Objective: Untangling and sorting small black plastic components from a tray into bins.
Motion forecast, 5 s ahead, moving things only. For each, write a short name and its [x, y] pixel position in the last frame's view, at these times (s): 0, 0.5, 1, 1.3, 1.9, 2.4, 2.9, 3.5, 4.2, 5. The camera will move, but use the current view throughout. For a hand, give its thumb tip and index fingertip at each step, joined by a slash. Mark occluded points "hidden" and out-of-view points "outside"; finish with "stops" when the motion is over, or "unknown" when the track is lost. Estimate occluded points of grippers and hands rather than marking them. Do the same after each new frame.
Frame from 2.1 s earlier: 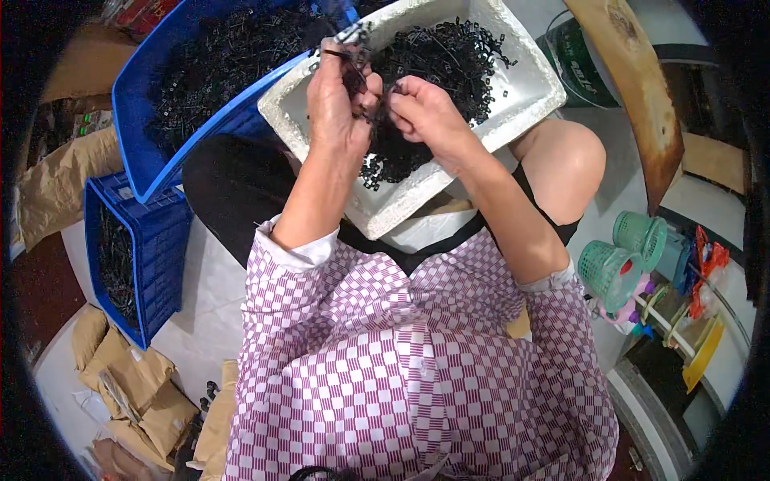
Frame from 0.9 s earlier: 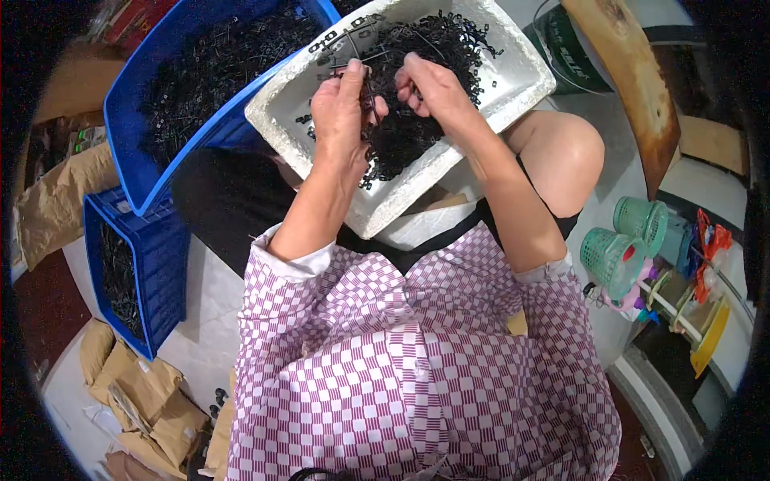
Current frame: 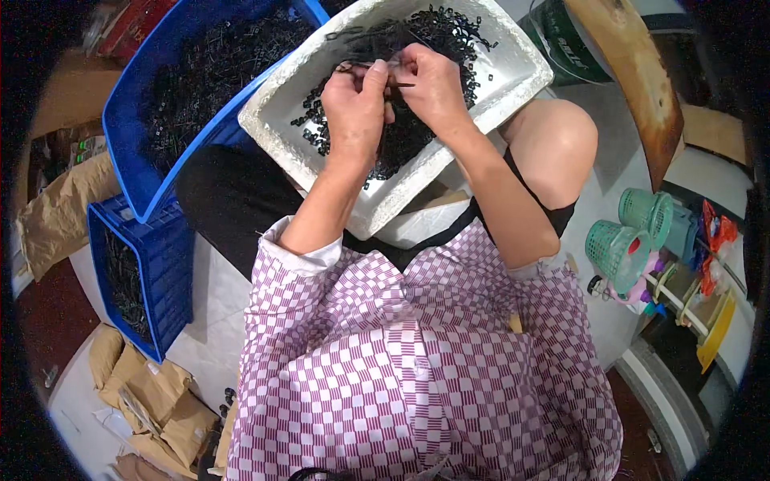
black plastic sprue with small clips: [378, 72] [382, 84] [395, 93] [400, 101] [400, 92] [387, 84] [390, 96] [361, 90] [377, 83] [390, 58]
left hand: [386, 64]/[391, 77] [381, 75]/[390, 99] [398, 83]/[397, 98] [399, 91]/[399, 106] [403, 86]/[401, 100] [393, 78]/[395, 92] [395, 92]/[398, 108] [364, 67]/[372, 80] [382, 67]/[388, 75] [295, 59]/[277, 55]
right hand: [395, 61]/[405, 69] [415, 41]/[402, 50] [431, 31]/[425, 43] [474, 26]/[462, 36] [421, 43]/[418, 49] [401, 57]/[397, 56] [407, 53]/[406, 63] [423, 49]/[413, 49] [415, 44]/[405, 46] [429, 55]/[420, 59]

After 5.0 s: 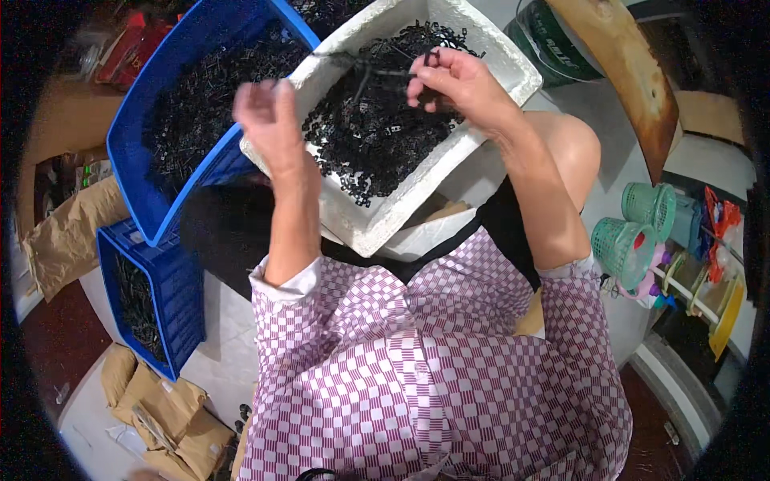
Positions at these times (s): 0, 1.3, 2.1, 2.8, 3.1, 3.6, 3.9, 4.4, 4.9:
black plastic sprue with small clips: [383, 75] [376, 112] [364, 114] [371, 124] [357, 124] [378, 118] [374, 121] [394, 125] [347, 131]
left hand: [292, 82]/[275, 78] [365, 80]/[375, 87] [341, 81]/[352, 88] [342, 87]/[353, 97] [330, 87]/[343, 98] [362, 86]/[369, 96] [359, 87]/[369, 97] [381, 91]/[387, 102] [324, 92]/[338, 96]
right hand: [420, 70]/[412, 74] [397, 52]/[387, 63] [425, 39]/[388, 66] [431, 34]/[421, 42] [394, 57]/[384, 69] [375, 77]/[381, 77] [391, 63]/[392, 75] [423, 40]/[417, 46] [358, 111]/[352, 107]

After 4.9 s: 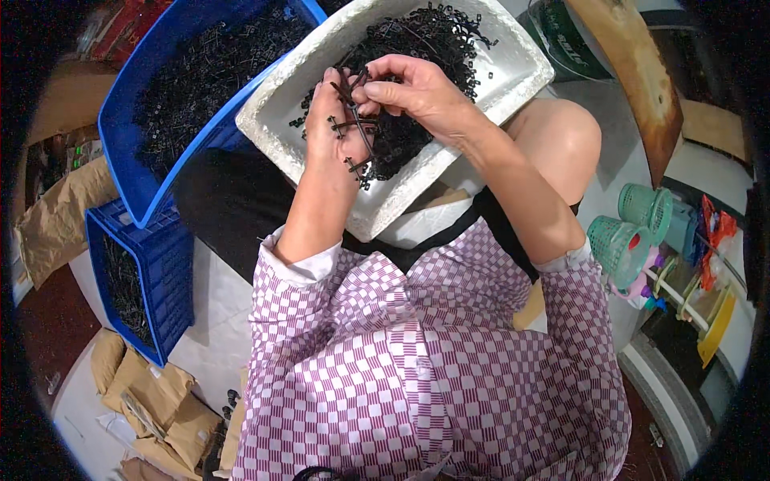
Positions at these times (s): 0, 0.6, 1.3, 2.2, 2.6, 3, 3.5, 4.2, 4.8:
black plastic sprue with small clips: [354, 111] [326, 103] [371, 72] [367, 68] [357, 74] [369, 71] [383, 65] [364, 67] [400, 69]
left hand: [331, 69]/[346, 74] [291, 54]/[316, 52] [324, 56]/[374, 63] [350, 59]/[369, 65] [331, 62]/[354, 64] [345, 57]/[369, 66] [372, 61]/[388, 72] [348, 59]/[369, 67] [396, 74]/[400, 88]
right hand: [369, 89]/[362, 86] [388, 65]/[390, 59] [399, 51]/[399, 58] [413, 38]/[412, 43] [414, 38]/[405, 49] [399, 54]/[397, 66] [395, 69]/[394, 77] [386, 78]/[385, 80] [391, 65]/[393, 63]

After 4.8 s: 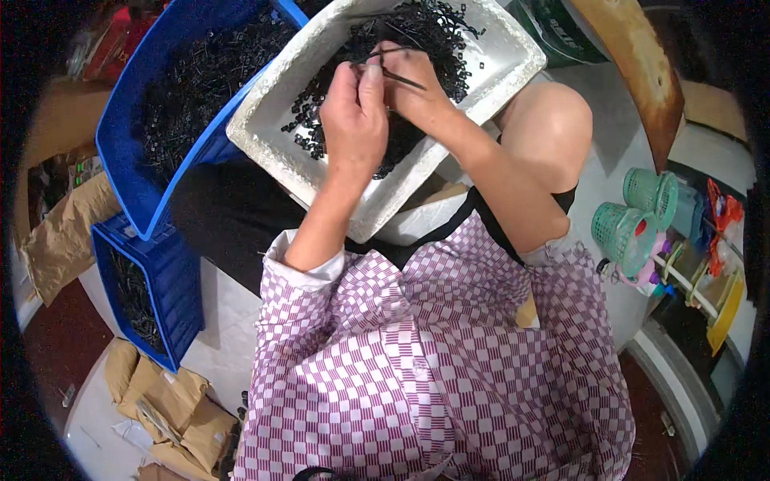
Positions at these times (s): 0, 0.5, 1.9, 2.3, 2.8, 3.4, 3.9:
black plastic sprue with small clips: [380, 67] [299, 79] hidden hidden hidden hidden hidden
left hand: [373, 74]/[380, 87] [270, 72]/[292, 68] outside [388, 59]/[378, 57] [360, 108]/[353, 90] [372, 120]/[367, 110] [354, 110]/[337, 109]
right hand: [373, 64]/[375, 62] [364, 80]/[356, 83] [427, 83]/[417, 75] [416, 93]/[402, 64] [418, 82]/[406, 56] [422, 76]/[405, 51] [393, 60]/[386, 56]

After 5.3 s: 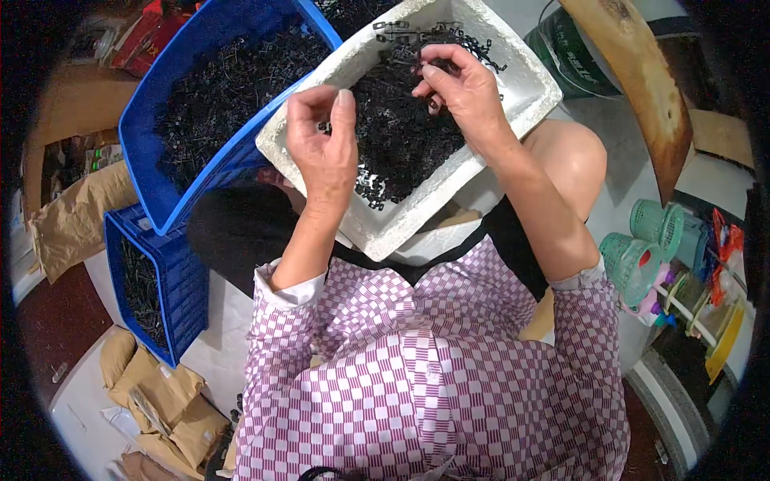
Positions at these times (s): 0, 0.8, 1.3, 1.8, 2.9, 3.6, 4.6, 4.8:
black plastic sprue with small clips: [419, 58] [356, 124] [346, 95] [349, 88] [378, 106] [387, 110] [396, 108] [415, 109]
left hand: [364, 99]/[380, 105] [364, 106]/[371, 114] [340, 83]/[350, 92] [339, 75]/[348, 87] [365, 89]/[381, 102] [383, 100]/[390, 114] [401, 114]/[397, 126] [420, 121]/[416, 135]
right hand: [423, 71]/[417, 60] [403, 154]/[387, 142] [399, 111]/[391, 93] [387, 92]/[392, 87] [405, 65]/[397, 74] [424, 57]/[412, 65] [420, 64]/[413, 81] [452, 44]/[439, 58]

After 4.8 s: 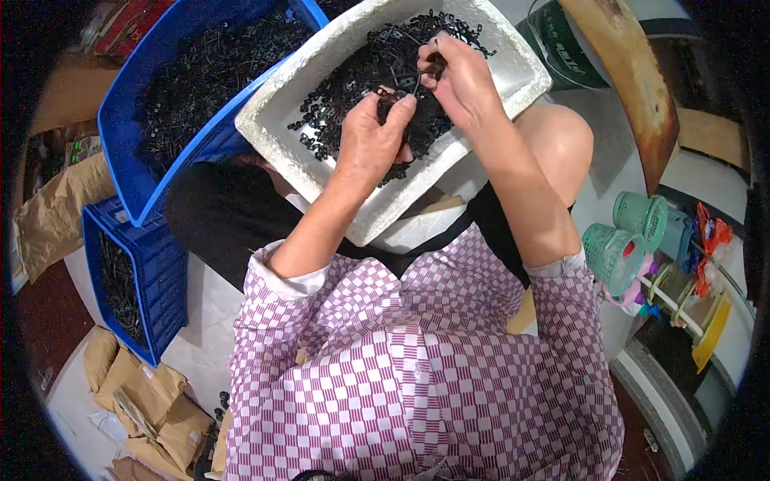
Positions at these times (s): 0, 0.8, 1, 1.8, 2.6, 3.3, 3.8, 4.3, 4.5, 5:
black plastic sprue with small clips: [407, 91] [394, 92] [378, 90] [356, 99] [348, 80] [343, 89] [342, 90] [328, 77] [333, 75] [307, 86]
left hand: [411, 103]/[407, 118] [394, 89]/[394, 103] [376, 81]/[380, 95] [351, 75]/[360, 85] [347, 59]/[350, 73] [326, 63]/[337, 69] [319, 67]/[333, 73] [307, 56]/[317, 64] [319, 51]/[329, 61] [279, 63]/[294, 69]
right hand: [447, 29]/[433, 41] [430, 44]/[423, 45] [411, 54]/[401, 51] [394, 73]/[388, 64] [392, 63]/[392, 77] [386, 73]/[375, 70] [366, 89]/[362, 84] [376, 82]/[385, 94] [370, 95]/[373, 108] [401, 54]/[383, 74]

